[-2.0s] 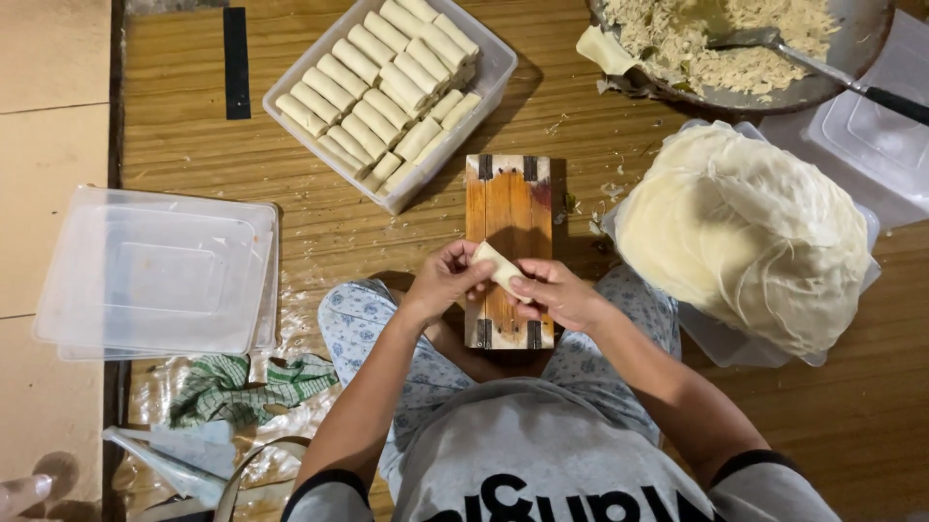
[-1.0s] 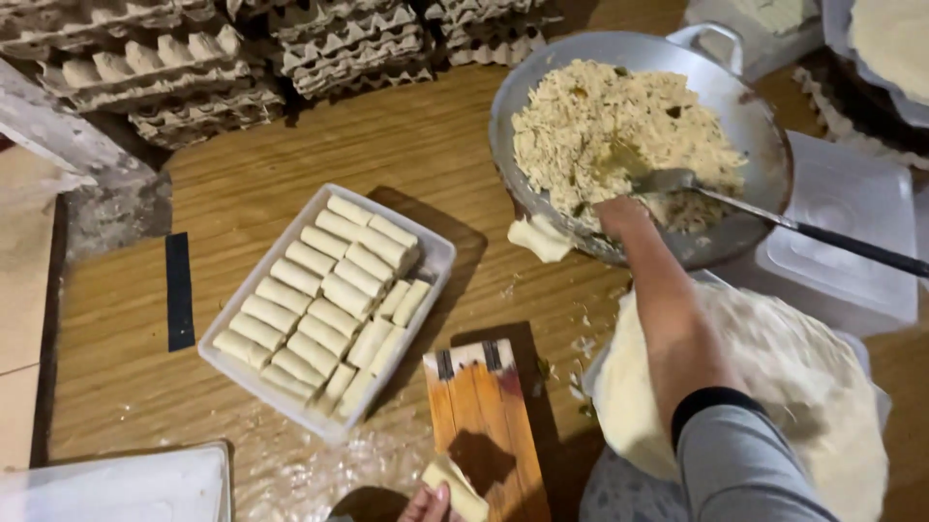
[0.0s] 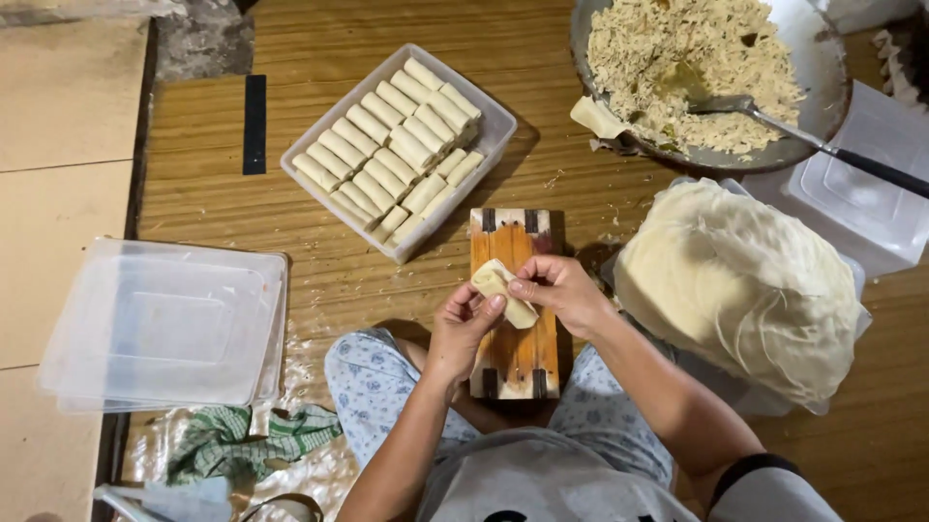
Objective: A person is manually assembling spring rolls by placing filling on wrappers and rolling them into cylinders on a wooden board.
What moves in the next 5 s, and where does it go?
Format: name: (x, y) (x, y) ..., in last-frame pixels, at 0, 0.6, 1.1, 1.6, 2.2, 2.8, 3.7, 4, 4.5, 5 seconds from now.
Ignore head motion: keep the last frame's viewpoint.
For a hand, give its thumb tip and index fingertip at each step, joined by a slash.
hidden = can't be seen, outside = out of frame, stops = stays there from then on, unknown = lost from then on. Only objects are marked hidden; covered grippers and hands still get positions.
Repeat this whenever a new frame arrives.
finished spring roll: (505, 293) (477, 295) (496, 303) (516, 333) (518, 340) (505, 333) (432, 250) (416, 226) (395, 171) (399, 159)
left hand: (501, 300)/(495, 282) (484, 307)/(474, 288) (491, 318)/(475, 292) (503, 356)/(503, 339) (499, 359)/(509, 349) (489, 351)/(495, 330) (427, 251)/(419, 241) (418, 227)/(411, 223) (388, 156)/(388, 168) (396, 148)/(387, 155)
right hand: (507, 288)/(513, 286) (498, 319)/(495, 312) (507, 331)/(506, 295) (531, 354)/(536, 343) (536, 360)/(537, 344) (527, 345)/(514, 317) (434, 248)/(432, 233) (417, 221)/(408, 200) (476, 223)/(473, 206) (523, 273)/(520, 257)

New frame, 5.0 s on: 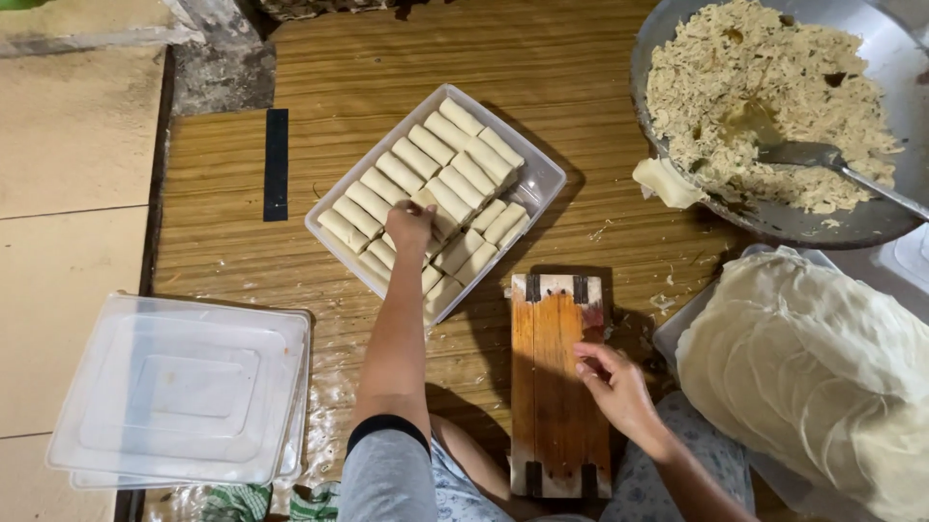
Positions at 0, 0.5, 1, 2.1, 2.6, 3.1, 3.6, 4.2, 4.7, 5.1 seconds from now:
left hand: (431, 208)/(421, 215) (464, 221)/(444, 195) (842, 319)/(834, 324) (846, 348)/(828, 332) (897, 352)/(877, 337) (921, 348)/(920, 323) (899, 295)/(895, 296) outside outside outside
right hand: (580, 370)/(575, 348) (669, 415)/(665, 405) outside (809, 273)/(841, 263) (916, 291)/(927, 265) outside outside outside outside outside

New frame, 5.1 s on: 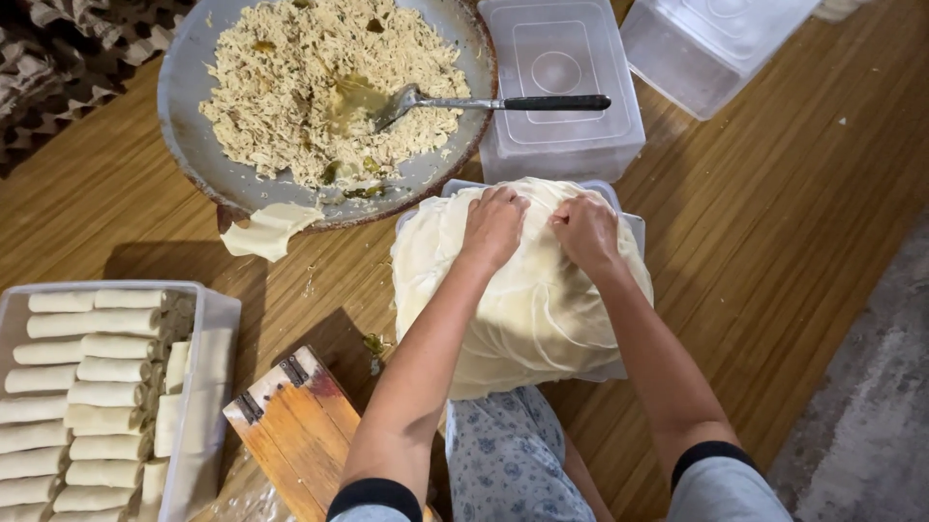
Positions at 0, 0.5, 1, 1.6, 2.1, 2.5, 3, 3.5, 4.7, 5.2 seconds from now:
thin spring roll wrapper: hidden hidden (530, 223) (489, 250) (413, 359) outside outside (225, 451) (283, 483) (283, 483)
left hand: (523, 212)/(527, 206) (541, 221)/(551, 217) (528, 231)/(527, 225) (480, 233)/(473, 235) (365, 351)/(371, 340) outside outside (178, 521)/(184, 504) outside (318, 508)/(296, 503)
right hand: (555, 223)/(556, 223) (548, 224)/(547, 224) (535, 233)/(537, 236) (500, 268)/(503, 232) (436, 358)/(413, 348) outside outside (283, 440)/(255, 444) (358, 280)/(348, 273) (377, 167)/(370, 161)

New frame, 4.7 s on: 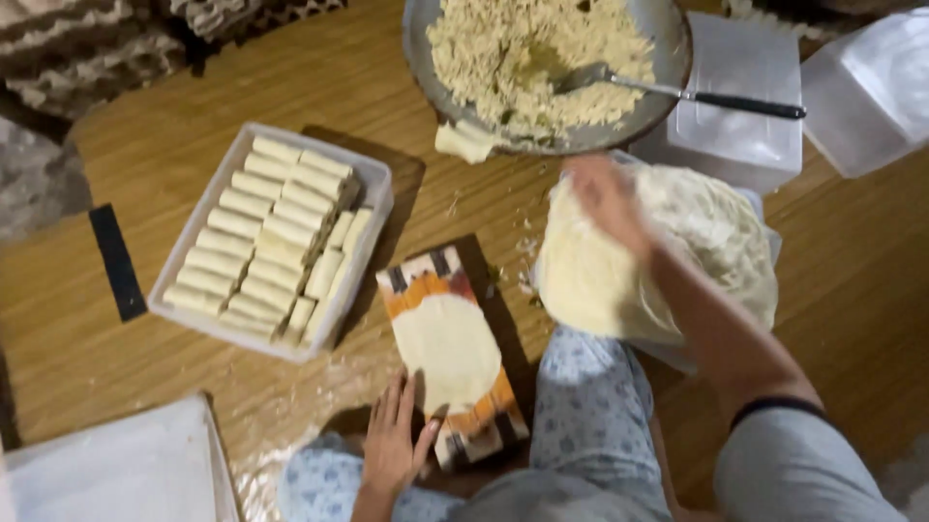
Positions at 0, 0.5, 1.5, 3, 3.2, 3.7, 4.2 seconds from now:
pinch of shredded filling: hidden hidden (575, 80) (440, 355) stops
left hand: (437, 420)/(411, 377) (433, 374)/(421, 362) (427, 392)/(404, 367) (436, 365)/(429, 356) (431, 371)/(427, 365) (432, 368)/(431, 363) (433, 379)/(432, 354)
right hand: (577, 184)/(573, 175) (574, 101)/(566, 95) (571, 86)/(575, 84) (453, 354)/(455, 351) (461, 352)/(456, 347) (455, 355)/(450, 353) (458, 347)/(453, 348)

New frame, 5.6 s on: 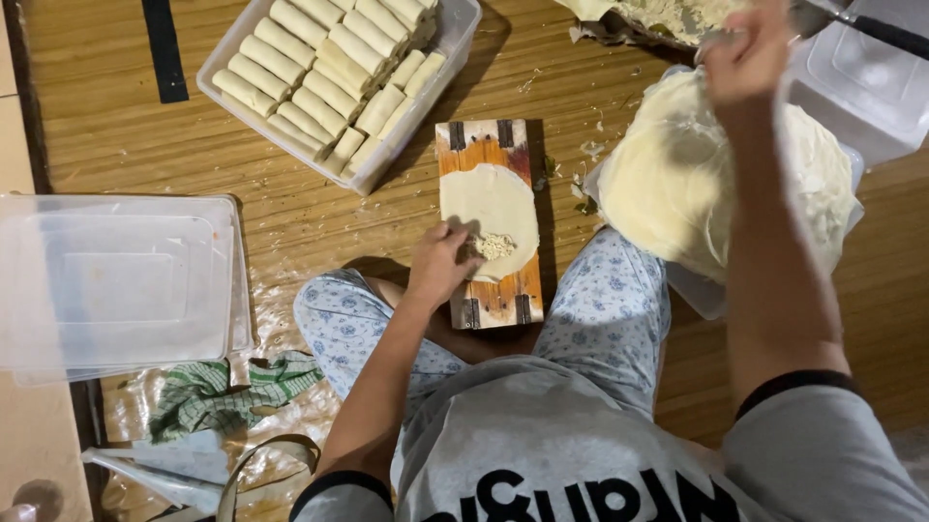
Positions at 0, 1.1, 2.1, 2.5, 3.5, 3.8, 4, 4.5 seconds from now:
left hand: (483, 263)/(470, 228) (490, 274)/(490, 274) (487, 244)/(480, 244) (504, 271)/(516, 243) (497, 260)/(507, 235) (498, 257)/(501, 235) (502, 259)/(496, 237) (457, 255)/(449, 254)
right hand: (728, 44)/(726, 22) (518, 244)/(509, 242) (513, 243)/(514, 228) (513, 244)/(515, 227) (507, 299)/(530, 262) (516, 296)/(538, 258) (537, 282)/(550, 248) (458, 254)/(462, 257)

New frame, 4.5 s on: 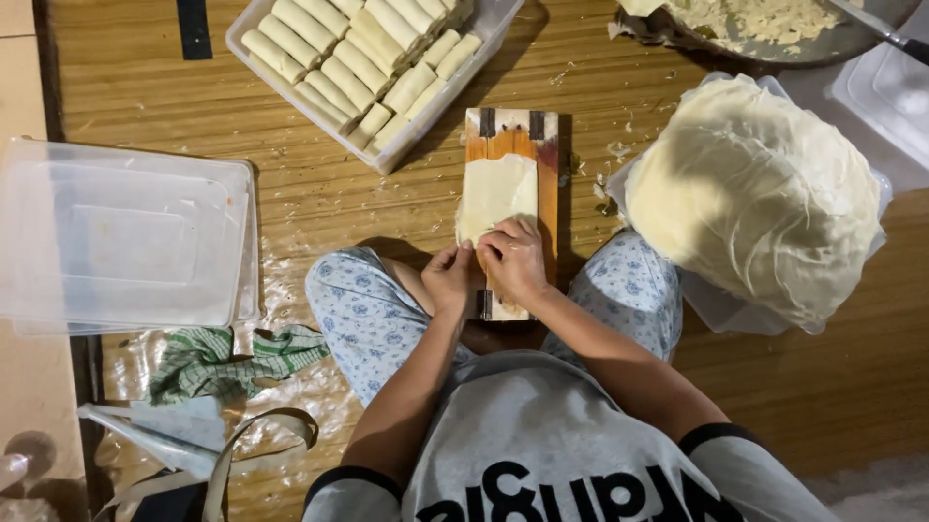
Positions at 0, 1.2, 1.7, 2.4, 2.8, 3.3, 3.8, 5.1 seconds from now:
thin spring roll wrapper: (498, 197) (500, 202) (512, 202) (519, 192) (520, 193) (521, 180) (522, 167) (510, 221)
left hand: (474, 245)/(466, 242) (500, 247)/(501, 234) (516, 254)/(508, 229) (504, 215)/(497, 215) (503, 227)/(507, 207) (510, 199)/(514, 186) (503, 155)/(495, 139) (498, 204)/(502, 211)
right hand: (478, 243)/(482, 246) (496, 197)/(504, 174) (525, 245)/(532, 229) (533, 217)/(535, 213) (531, 230)/(534, 216) (533, 196)/(534, 192) (539, 157)/(538, 154) (537, 217)/(523, 210)

